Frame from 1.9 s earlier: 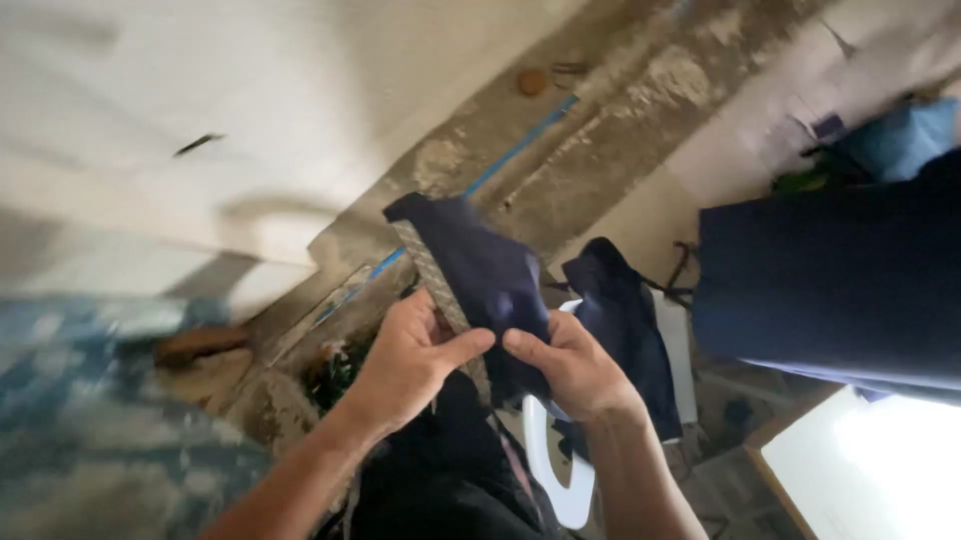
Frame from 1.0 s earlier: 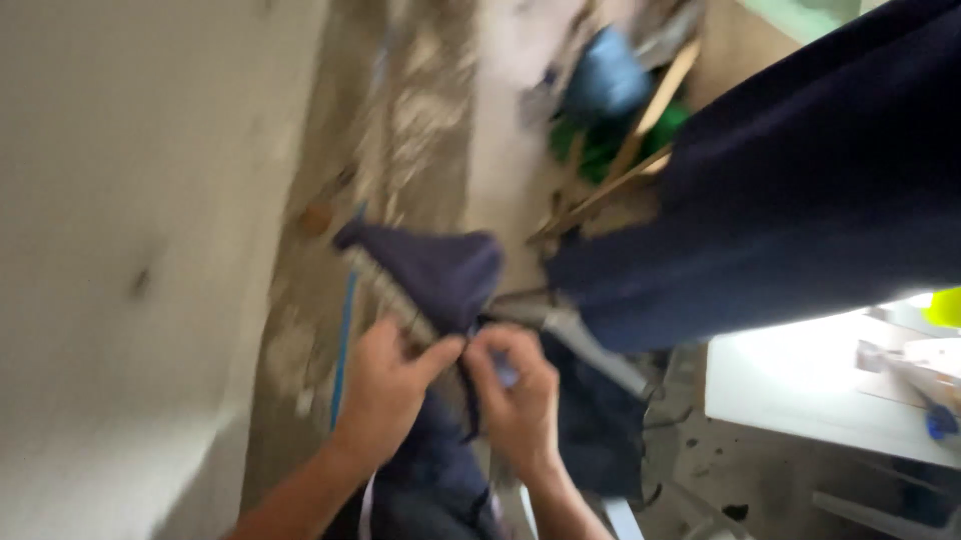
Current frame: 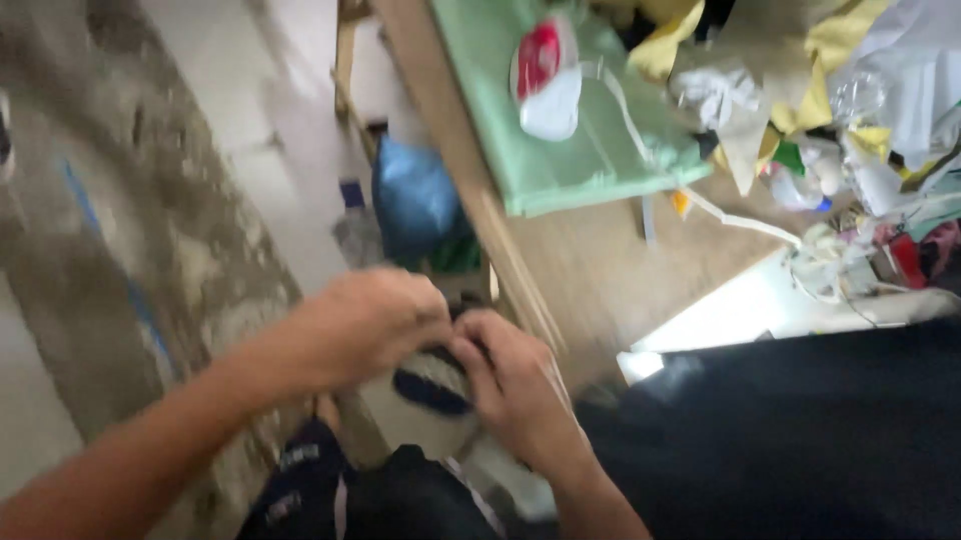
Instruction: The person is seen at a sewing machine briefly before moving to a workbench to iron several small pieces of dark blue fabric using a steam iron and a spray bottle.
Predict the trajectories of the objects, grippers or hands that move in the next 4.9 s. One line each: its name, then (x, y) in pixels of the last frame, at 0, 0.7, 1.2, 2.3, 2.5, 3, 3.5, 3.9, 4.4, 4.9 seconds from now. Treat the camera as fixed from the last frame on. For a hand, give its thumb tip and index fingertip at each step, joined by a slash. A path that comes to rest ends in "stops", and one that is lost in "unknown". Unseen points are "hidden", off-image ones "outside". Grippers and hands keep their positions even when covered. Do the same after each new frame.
navy collar piece with patterned strip: (438, 368) (406, 103) (423, 11) outside outside outside outside outside outside outside
pink and white steam iron: (547, 78) (547, 78) (547, 78) (606, 53) (621, 63) stops
left hand: (453, 335)/(430, 337) (441, 70)/(417, 80) (465, 15)/(450, 6) outside outside outside (525, 38)/outside (524, 60)/(525, 52) (540, 27)/(528, 27) (534, 20)/(541, 12)
right hand: (456, 342)/(454, 343) (468, 122)/(468, 136) (501, 84)/(493, 102) outside outside (528, 35)/(521, 56) (525, 78)/(515, 94) (539, 60)/(530, 80) (537, 62)/(529, 75) (543, 64)/(548, 69)

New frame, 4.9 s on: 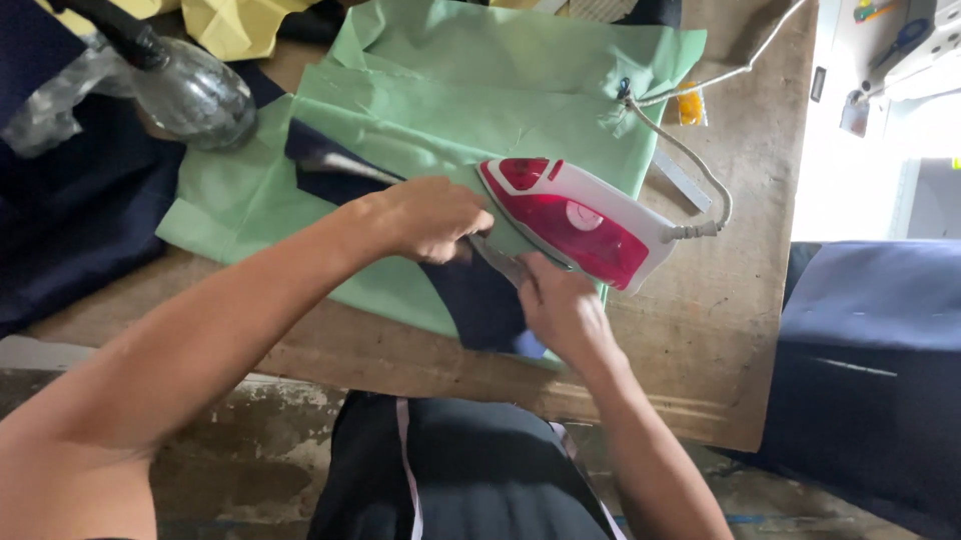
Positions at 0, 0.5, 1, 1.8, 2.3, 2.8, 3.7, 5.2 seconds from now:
navy collar piece with patterned strip: (420, 240) (412, 221) (404, 211) (418, 228) (409, 236) (406, 212) stops
left hand: (470, 254)/(462, 237) (475, 233)/(465, 234) (461, 245)/(463, 251) (489, 270)/(488, 252) (478, 257)/(472, 257) (473, 266)/(465, 262) (485, 364)/(502, 285) (506, 368)/(517, 298)
right hand: (522, 283)/(517, 266) (516, 277)/(524, 266) (530, 296)/(535, 266) (551, 295)/(543, 279) (512, 287)/(505, 293) (497, 280)/(496, 285) (545, 304)/(545, 303) (533, 310)/(535, 298)

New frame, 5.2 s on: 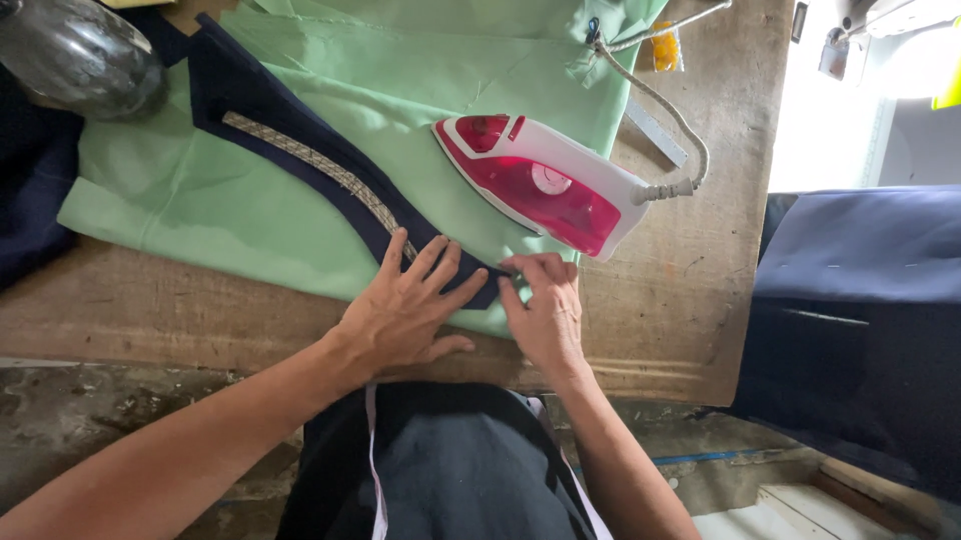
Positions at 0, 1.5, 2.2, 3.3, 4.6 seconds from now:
navy collar piece with patterned strip: (348, 183) (353, 182) (362, 186) (368, 205) (368, 190)
left hand: (476, 347)/(484, 272) (475, 239)/(468, 239) (475, 247)/(465, 236) (420, 212)/(417, 204) (408, 191)/(391, 159)
right hand: (503, 283)/(505, 270) (487, 253)/(486, 248) (507, 256)/(502, 264) (419, 345)/(444, 256) (390, 338)/(415, 237)

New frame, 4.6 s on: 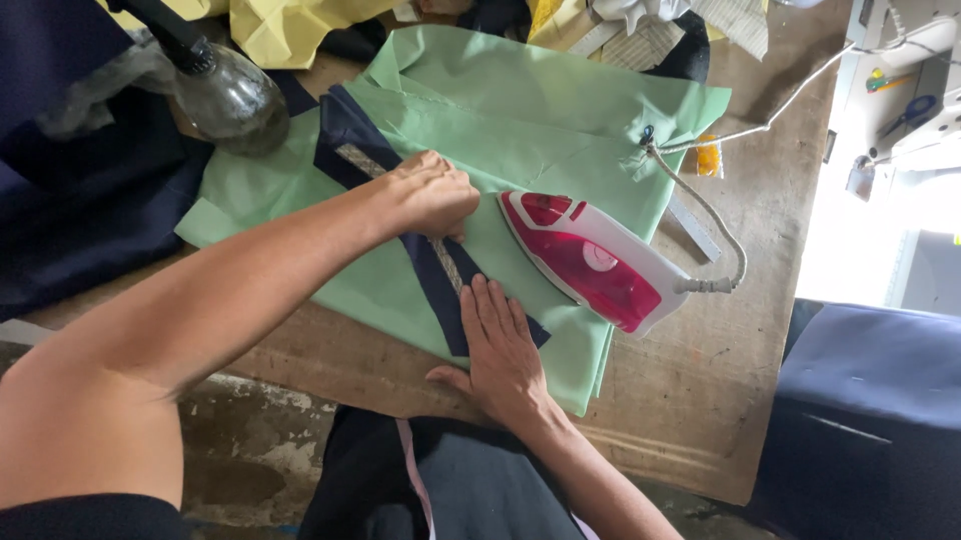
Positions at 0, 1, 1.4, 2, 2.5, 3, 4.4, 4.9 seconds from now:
navy collar piece with patterned strip: (428, 240) (409, 224) (414, 229) (417, 237) (402, 228) (382, 237) (412, 227) (390, 230)
clear spray bottle with black nozzle: (222, 90) (222, 90) (222, 90) (222, 90) (222, 90) (216, 83) (554, 407) (531, 364)
left hand: (461, 245)/(450, 215) (449, 241)/(444, 237) (474, 273)/(453, 236) (496, 284)/(452, 236) (484, 281)/(456, 221) (486, 287)/(459, 220) (428, 256)/(444, 199) (424, 254)/(430, 201)
right hand: (424, 378)/(463, 288) (426, 380)/(464, 289) (446, 390)/(485, 306) (499, 409)/(523, 333) (355, 233)/(356, 180) (174, 74)/(205, 28) (477, 327)/(504, 324) (465, 278)/(478, 297)

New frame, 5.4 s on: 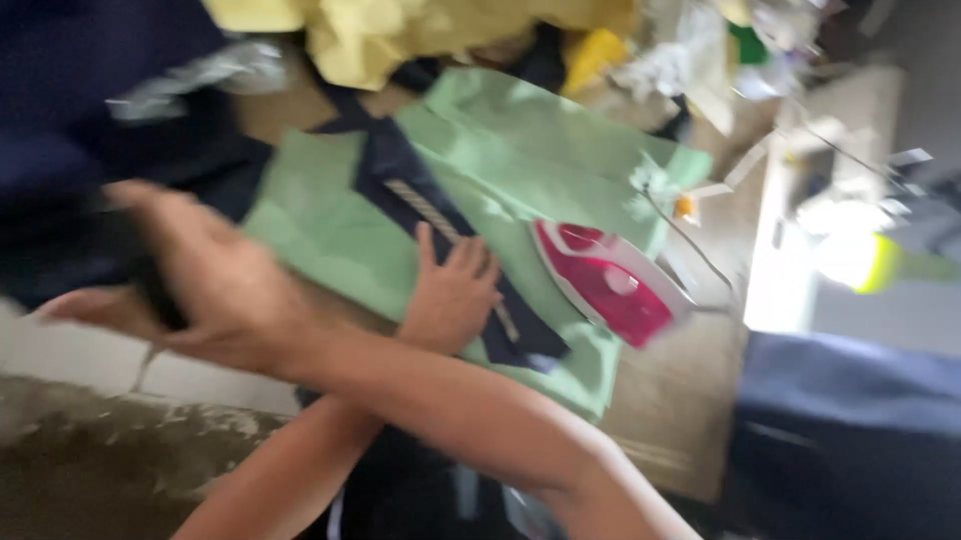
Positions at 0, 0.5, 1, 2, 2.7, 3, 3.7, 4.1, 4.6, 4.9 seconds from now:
navy collar piece with patterned strip: (451, 247) (459, 243) (454, 239) (453, 238) (460, 244) (464, 235) (464, 235) (473, 230) (498, 241) (498, 241)
pink and white steam iron: (616, 282) (616, 282) (644, 309) (584, 357) (558, 319) (556, 306) (579, 350) (539, 281) (531, 265) (576, 320)
clear spray bottle with black nozzle: (158, 285) (200, 285) stops
left hand: (499, 299)/(495, 257) (520, 294)/(498, 253) (526, 297)/(496, 255) (461, 257)/(480, 251) (455, 234)/(476, 233) (451, 248)/(470, 242) (475, 259)/(505, 230) (504, 254)/(498, 217) unknown
right hand: (77, 316)/(112, 187) (610, 277)/(663, 241) (651, 303)/(635, 265) (589, 340)/(583, 303) (560, 293)/(560, 264) (553, 278)/(550, 248) (582, 328)/(578, 294) (544, 271)/(544, 234) (539, 274)/(539, 238) (575, 294)/(572, 266)

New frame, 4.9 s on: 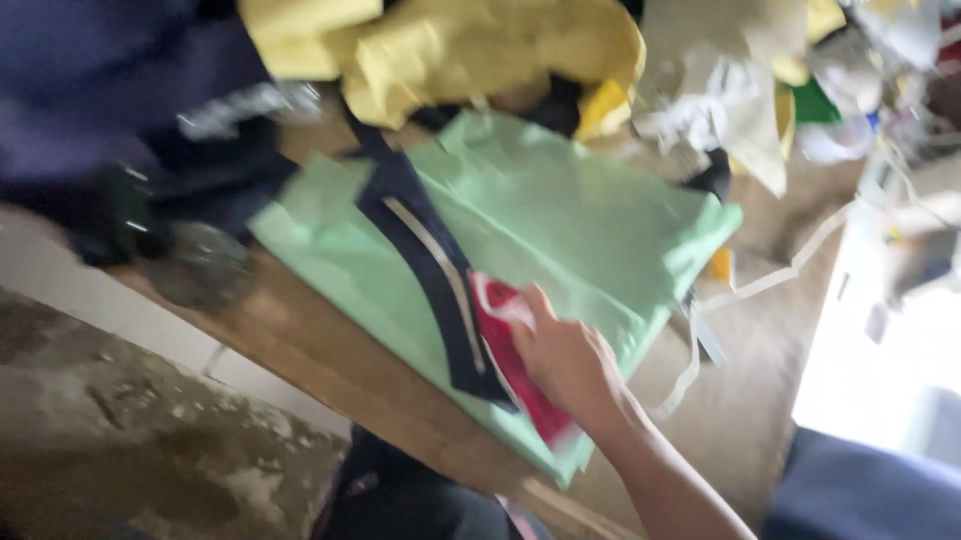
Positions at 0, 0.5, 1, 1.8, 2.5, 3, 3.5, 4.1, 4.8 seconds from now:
pink and white steam iron: (529, 355) (523, 359) (548, 419) (521, 363) (517, 367) (521, 376) (523, 370) (520, 363) (516, 361)
right hand: (514, 323)/(523, 298) (504, 326)/(516, 299) (540, 395)/(547, 360) (509, 338)/(517, 308) (505, 344)/(516, 315) (511, 360)/(518, 329) (513, 345)/(524, 322) (507, 332)/(518, 310) (505, 333)/(516, 307)

